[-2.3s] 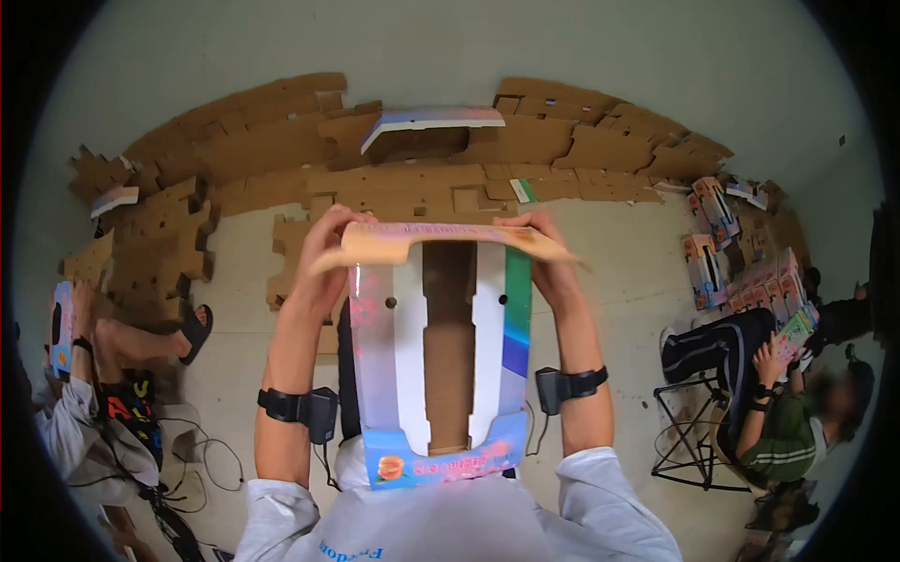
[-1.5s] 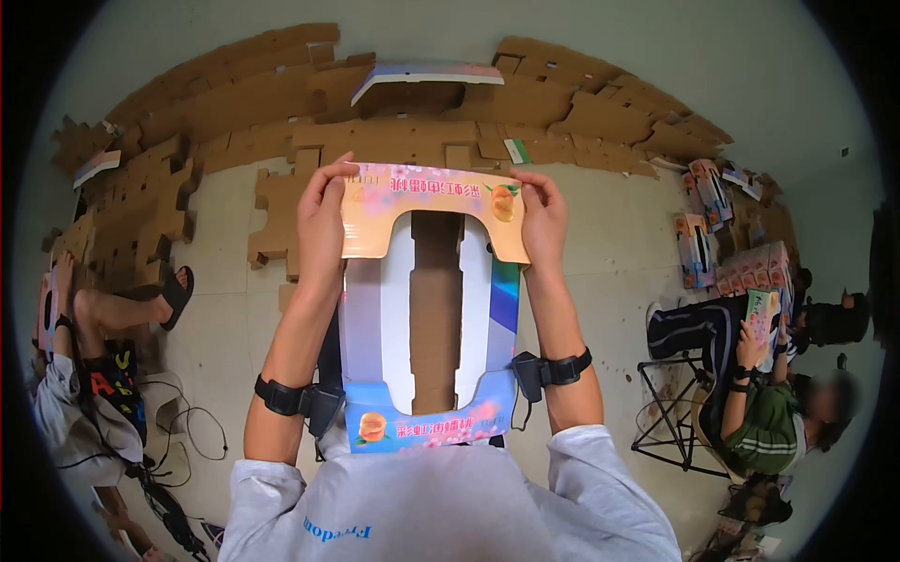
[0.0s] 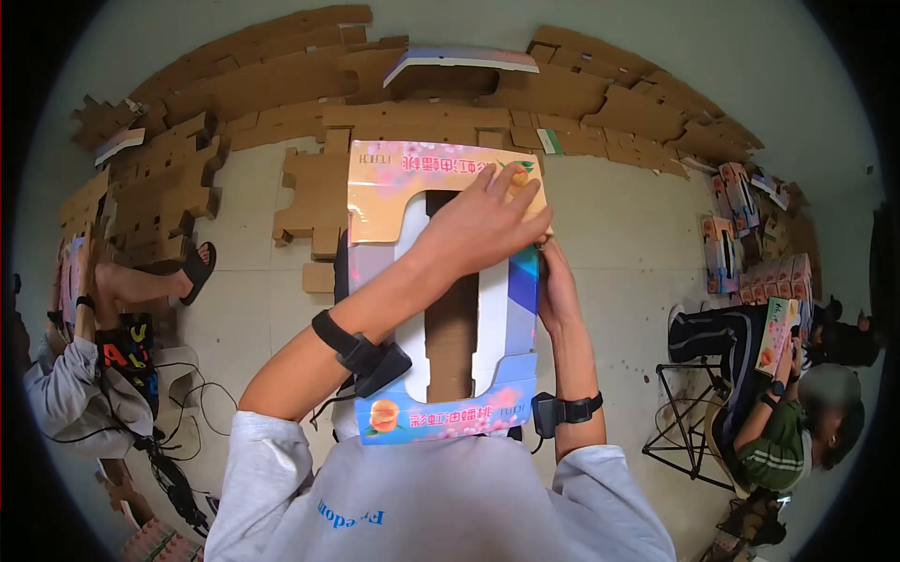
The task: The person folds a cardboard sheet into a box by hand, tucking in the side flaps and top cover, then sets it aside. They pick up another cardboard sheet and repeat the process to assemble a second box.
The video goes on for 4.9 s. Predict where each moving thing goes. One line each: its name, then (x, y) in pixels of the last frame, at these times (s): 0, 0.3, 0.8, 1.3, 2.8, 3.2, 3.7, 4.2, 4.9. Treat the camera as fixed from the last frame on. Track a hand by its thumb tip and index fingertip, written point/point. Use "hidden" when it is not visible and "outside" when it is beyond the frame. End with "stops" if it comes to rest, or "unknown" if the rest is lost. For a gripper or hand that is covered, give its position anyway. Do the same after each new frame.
left hand: (520, 229)/(534, 205) (523, 240)/(539, 217) (516, 245)/(534, 226) (518, 245)/(529, 225) (498, 224)/(513, 212) (395, 161)/(402, 144) (351, 190)/(350, 162) (464, 278)/(453, 201) (383, 303)/(362, 250)
right hand: (537, 236)/(523, 217) (538, 234)/(529, 216) (559, 229)/(547, 233) (554, 236)/(545, 247) (529, 239)/(537, 236) (531, 195)/(537, 201) (530, 219)/(526, 202) (490, 275)/(532, 217) (520, 366)/(529, 312)

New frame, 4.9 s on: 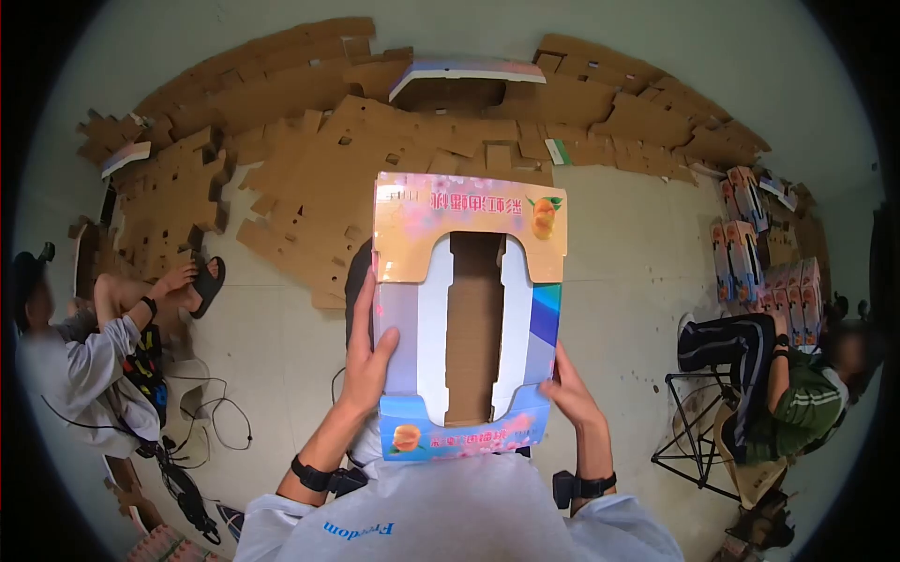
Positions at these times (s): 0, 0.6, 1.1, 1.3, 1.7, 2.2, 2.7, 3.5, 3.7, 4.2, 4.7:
printed peach cardboard box: (465, 319) (598, 308) (763, 357) stops
die-cut cardboard box sheet: (352, 197) (352, 197) (352, 197) (352, 197) (352, 197) (381, 248) (352, 212) (376, 442) (417, 359) (409, 362) (435, 339)
left hand: (396, 327)/(374, 273) (381, 267)/(392, 253) (332, 372)/(336, 370) (349, 430)/(352, 430) (350, 449)/(354, 451) (313, 442)/(321, 443) (303, 505)/(308, 503) (366, 433)/(385, 400) (388, 429)/(382, 396) (415, 418)/(416, 387) (409, 393)/(393, 367)
right hand: (533, 385)/(541, 330) (616, 360)/(598, 343) (565, 365)/(555, 366) (531, 399)/(523, 405) (510, 414)/(504, 419) (477, 265)/(476, 266) (481, 193)/(467, 202) (444, 413)/(441, 412) (449, 409)/(443, 404) (444, 408)/(436, 403) (437, 454)/(438, 446)

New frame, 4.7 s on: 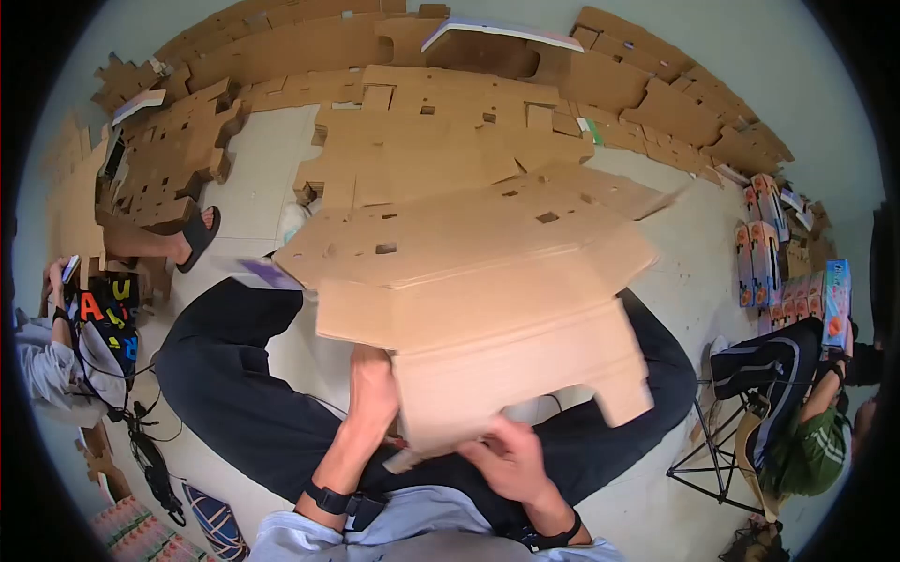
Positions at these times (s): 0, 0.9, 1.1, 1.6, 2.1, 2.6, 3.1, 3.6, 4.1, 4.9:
die-cut cardboard box sheet: (471, 260) (442, 231) (444, 217) (441, 237) (441, 244) (443, 268) (438, 260) (437, 236) (460, 242) (450, 236)
left hand: (415, 364)/(398, 328) (374, 313)/(377, 308) (324, 289)/(335, 280) (361, 278)/(358, 221) (384, 282)/(385, 244) (368, 302)/(365, 274) (369, 327)/(374, 314) (377, 340)/(373, 315) (412, 335)/(401, 307) (381, 309)/(382, 319)
right hand: (451, 445)/(452, 435) (480, 314)/(488, 288) (494, 307)/(496, 276) (523, 301)/(532, 263) (538, 323)/(560, 276) (520, 346)/(522, 323) (451, 376)/(462, 350) (483, 351)/(498, 333) (487, 337)/(501, 319) (560, 350)/(552, 347)

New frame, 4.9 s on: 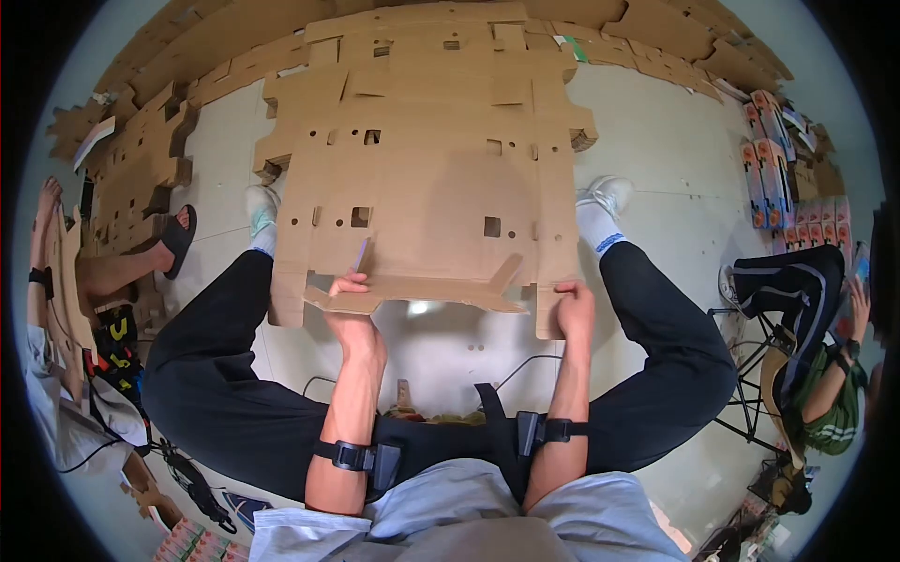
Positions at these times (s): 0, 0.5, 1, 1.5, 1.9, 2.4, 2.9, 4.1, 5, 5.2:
die-cut cardboard box sheet: (429, 183) (422, 187) (404, 192) (407, 198) (421, 182) (430, 181) (418, 184) (416, 190) (410, 209) (413, 214)
left hand: (357, 283)/(360, 294) (344, 286)/(342, 297) (373, 290)/(372, 296) (387, 298)/(387, 303) (383, 294)/(384, 302) (378, 287)/(381, 293) (380, 282)/(381, 289) (388, 292)/(401, 291) (459, 287)/(441, 296) (453, 273)/(450, 301)
right hand: (570, 294)/(560, 290) (569, 263)/(579, 281) (497, 260)/(504, 246) (483, 292)/(507, 256) (495, 278)/(523, 235) (516, 264)/(531, 253) (486, 282)/(490, 272) (483, 272)/(508, 244) (474, 294)/(496, 255) (472, 292)/(495, 257)

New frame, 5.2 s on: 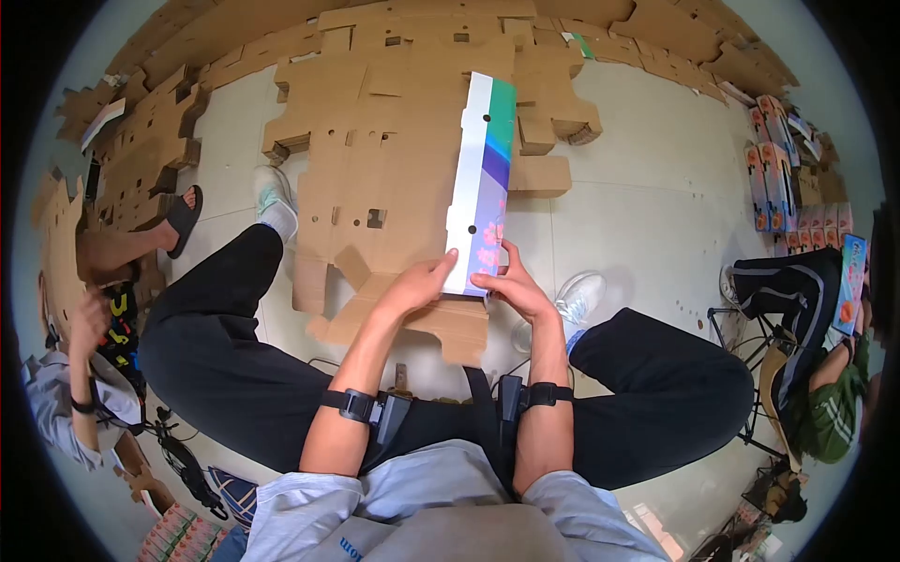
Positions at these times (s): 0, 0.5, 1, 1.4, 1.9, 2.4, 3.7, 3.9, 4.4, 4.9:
die-cut cardboard box sheet: (419, 194) (415, 187) (411, 184) (414, 183) (423, 174) (449, 159) (439, 204) (441, 204) (443, 189) (447, 182)
left hand: (456, 252)/(452, 282) (460, 265)/(447, 227) (450, 301)/(446, 290) (447, 291)/(446, 279) (442, 263)/(450, 252) (274, 286)/(273, 266) (396, 288)/(419, 274) (404, 293)/(425, 280) (397, 287)/(386, 246) (398, 252)/(377, 222)
right hand: (474, 271)/(498, 240) (468, 261)/(493, 235) (471, 247)/(484, 231) (472, 247)/(491, 226) (497, 247)/(501, 235) (553, 249)/(540, 245) (482, 274)/(495, 249) (490, 275)/(498, 250) (497, 268)/(496, 251) (537, 231)/(516, 233)

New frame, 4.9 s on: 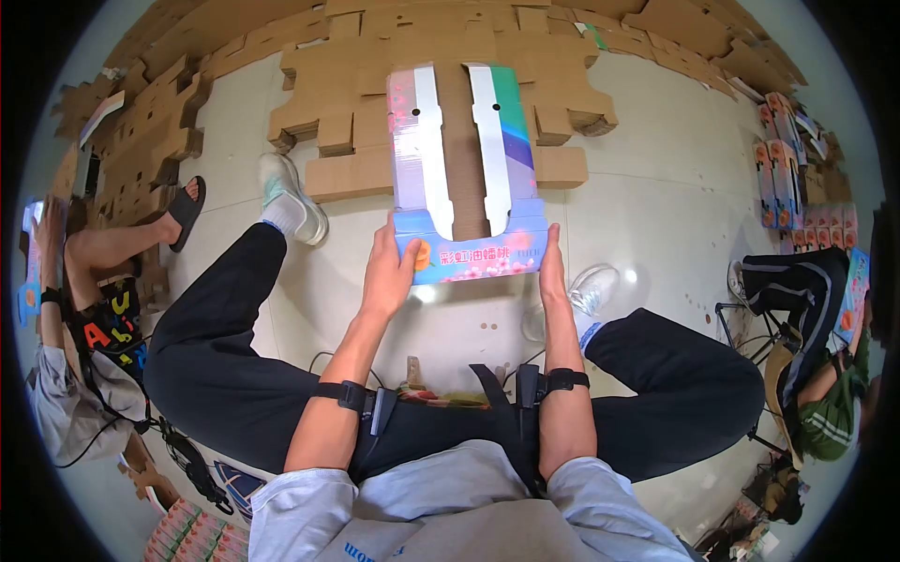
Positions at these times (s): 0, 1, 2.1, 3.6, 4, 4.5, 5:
die-cut cardboard box sheet: (465, 171) (476, 164) (477, 223) (489, 171) (481, 176) (480, 175) (490, 171)
left hand: (415, 243)/(392, 212) (407, 214)/(401, 196) (419, 294)/(409, 260) (441, 186)/(423, 172) (285, 142)/(308, 126) (341, 157)/(355, 121) (401, 161)/(385, 128)
right hand: (556, 223)/(533, 225) (549, 233)/(531, 235) (506, 266)/(528, 248) (526, 203)/(547, 173) (554, 190)/(557, 202) (653, 175)/(627, 151) (586, 174)/(597, 148)

